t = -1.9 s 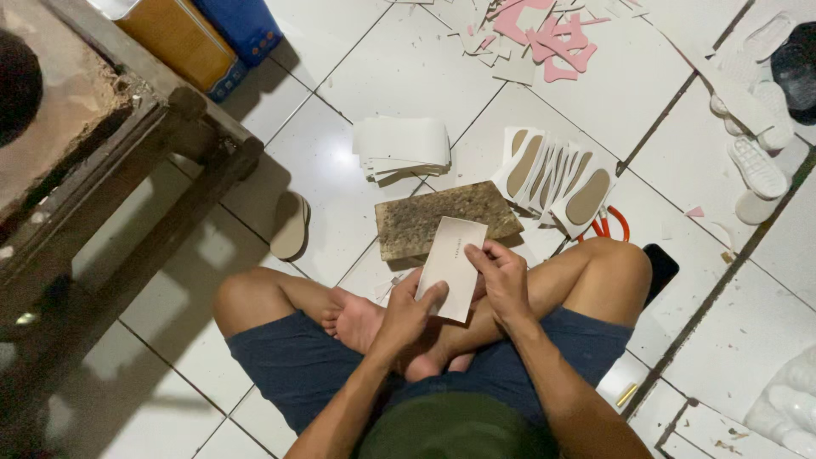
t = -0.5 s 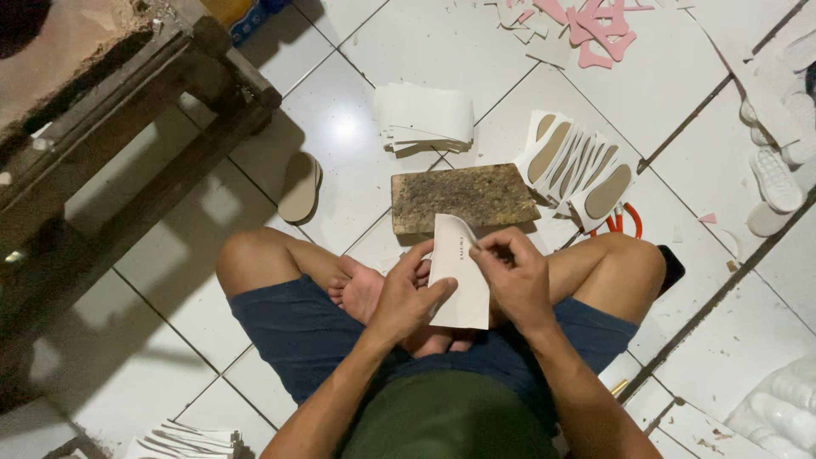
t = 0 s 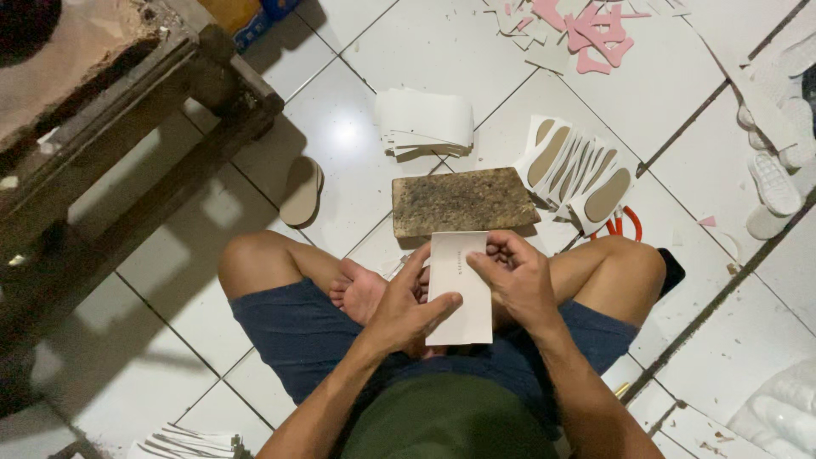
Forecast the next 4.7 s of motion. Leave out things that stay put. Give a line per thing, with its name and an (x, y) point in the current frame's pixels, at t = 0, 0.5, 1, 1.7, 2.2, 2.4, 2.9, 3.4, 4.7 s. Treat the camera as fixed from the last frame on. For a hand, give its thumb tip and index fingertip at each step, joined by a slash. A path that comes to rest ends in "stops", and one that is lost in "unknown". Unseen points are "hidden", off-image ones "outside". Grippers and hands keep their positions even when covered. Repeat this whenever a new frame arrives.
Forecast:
white sheet with tan insole glued on: (460, 288) (456, 301) (430, 254) (428, 221) (459, 213) (466, 211) (453, 215) (439, 217) (451, 230)
left hand: (457, 299)/(445, 242) (458, 289)/(451, 239) (415, 244)/(395, 228) (422, 272)/(427, 227) (421, 281)/(418, 258) (418, 279)/(422, 241) (425, 265)/(431, 224) (422, 244)/(423, 236) (443, 255)/(447, 252)
right hand: (471, 255)/(474, 241) (471, 270)/(478, 259) (465, 257)/(468, 245) (448, 223)/(449, 215) (401, 231)/(394, 195) (414, 228)/(410, 192) (512, 158)/(481, 152) (493, 232)/(497, 219) (477, 248)/(476, 235)

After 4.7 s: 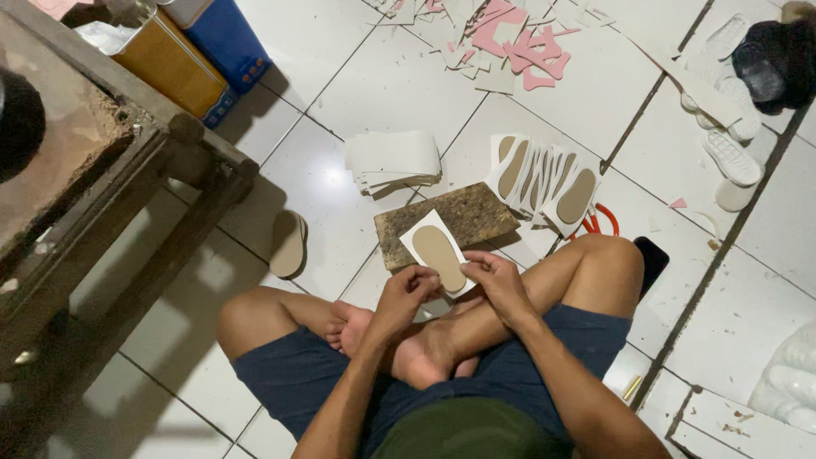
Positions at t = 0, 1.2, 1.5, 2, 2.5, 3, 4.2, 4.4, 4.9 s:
white sheet with tan insole glued on: (437, 255) (470, 191) stops
right hand: (465, 268)/(462, 255) (445, 254)/(445, 252) (447, 253)/(454, 233) stops

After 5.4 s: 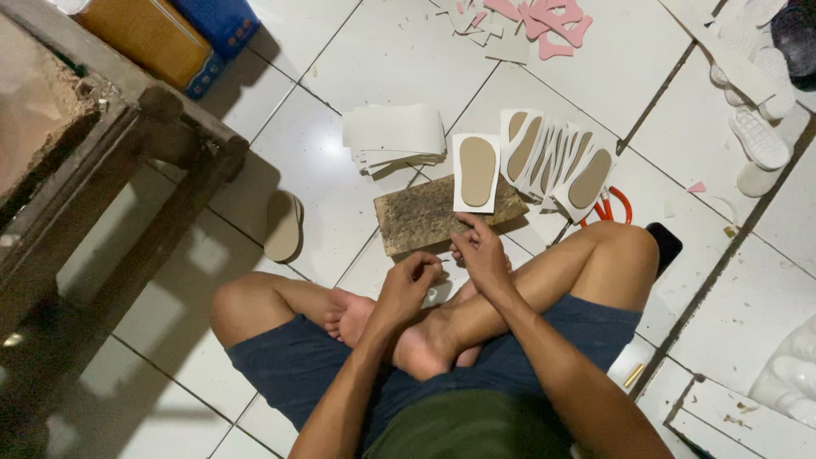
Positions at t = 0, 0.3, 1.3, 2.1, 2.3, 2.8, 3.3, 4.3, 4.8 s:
right hand: (453, 236)/(456, 217) (452, 236)/(455, 217) (453, 236)/(455, 216) (452, 236)/(455, 218) (452, 234)/(455, 216) (452, 235)/(455, 217) (452, 235)/(455, 217) (456, 236)/(456, 218) (441, 246)/(440, 225)

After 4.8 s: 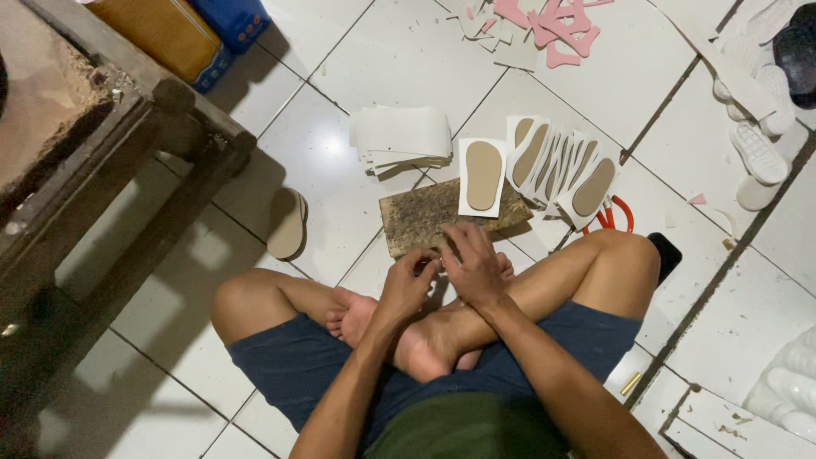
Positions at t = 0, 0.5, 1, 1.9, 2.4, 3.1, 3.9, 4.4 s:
white sheet with tan insole glued on: (482, 176) (482, 176) (482, 176) (469, 168) (437, 205) (437, 241) (444, 228) (454, 227)
left hand: (435, 263)/(435, 259) (425, 256)/(427, 246) (347, 218)/(324, 195) (420, 259)/(418, 243) (448, 242)/(435, 222) (416, 260)/(419, 257) (430, 276)/(427, 271) (423, 296)/(425, 256)
right hand: (444, 248)/(444, 227) (436, 252)/(434, 228) (435, 253)/(433, 228) (466, 197)/(474, 169) (456, 224)/(467, 201) (458, 245)/(452, 250) (461, 248)/(454, 252) (383, 259)/(383, 219)

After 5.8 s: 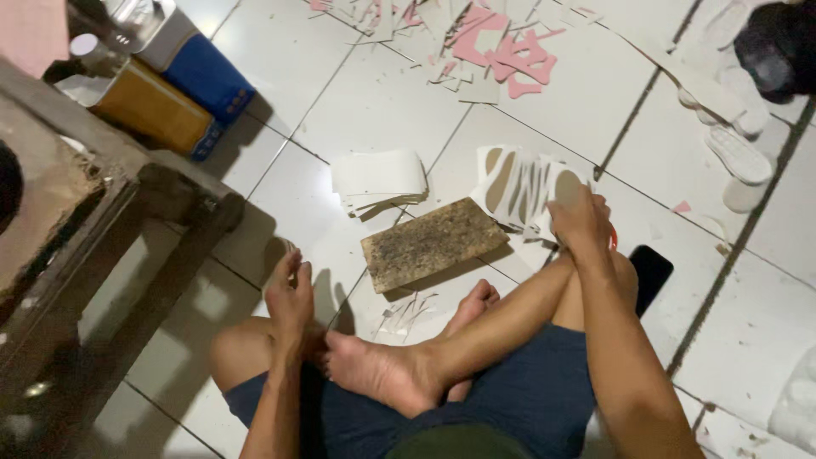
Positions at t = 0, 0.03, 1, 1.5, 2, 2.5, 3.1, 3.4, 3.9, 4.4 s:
white rectangular sheet: (379, 175) (379, 175) (388, 179) (409, 252) (411, 249) (413, 250) (410, 251) (413, 275) (408, 270) (422, 262)
tan insole: (274, 255) (274, 255) (281, 254) (317, 292) (373, 316) (376, 318) (373, 319) (374, 333) (357, 311) (405, 284)
left hand: (307, 267)/(298, 254) (300, 265)/(289, 251) (291, 254)/(263, 238) (304, 270)/(304, 260) (365, 299)/(363, 283) (368, 300)/(367, 286) (367, 300)/(367, 287) (370, 304)/(375, 292) (348, 285)/(354, 272) (372, 277)/(374, 276)
right hand: (548, 203)/(571, 188) (542, 202)/(563, 184) (398, 176)/(396, 171) (430, 286)/(421, 266) (415, 288)/(392, 267) (414, 288)/(405, 280) (429, 292)/(412, 264) (442, 282)/(437, 267) (433, 285)/(424, 273) (440, 272)/(427, 270)

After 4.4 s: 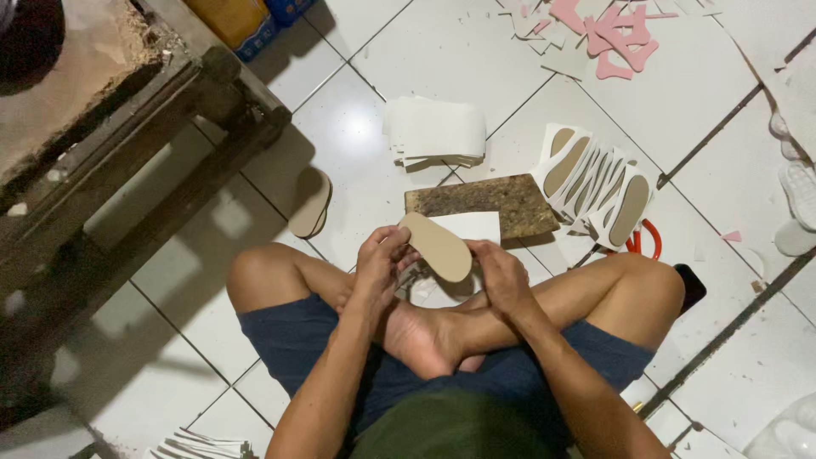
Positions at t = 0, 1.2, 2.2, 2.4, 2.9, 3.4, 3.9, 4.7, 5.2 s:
white rectangular sheet: (464, 229) (453, 235) (472, 293) (469, 296) (466, 284) (469, 288) (442, 264) (476, 224) (468, 230)
tan insole: (436, 247) (453, 235) hidden hidden hidden hidden hidden hidden hidden
left hand: (405, 232)/(405, 231) (426, 243)/(411, 257) (435, 269)/(439, 265) (437, 270)/(439, 261) (455, 292)/(453, 259) (459, 301)/(455, 265) (427, 253)/(410, 230) (431, 291)/(437, 267) (425, 290)/(448, 252)
right hand: (480, 244)/(464, 238) (475, 242)/(487, 216) (487, 261)/(481, 263) (485, 267)/(479, 267) (479, 262)/(477, 261) (483, 267)/(483, 263) (472, 277)/(473, 263) (400, 259)/(393, 216) (491, 175)/(475, 156)

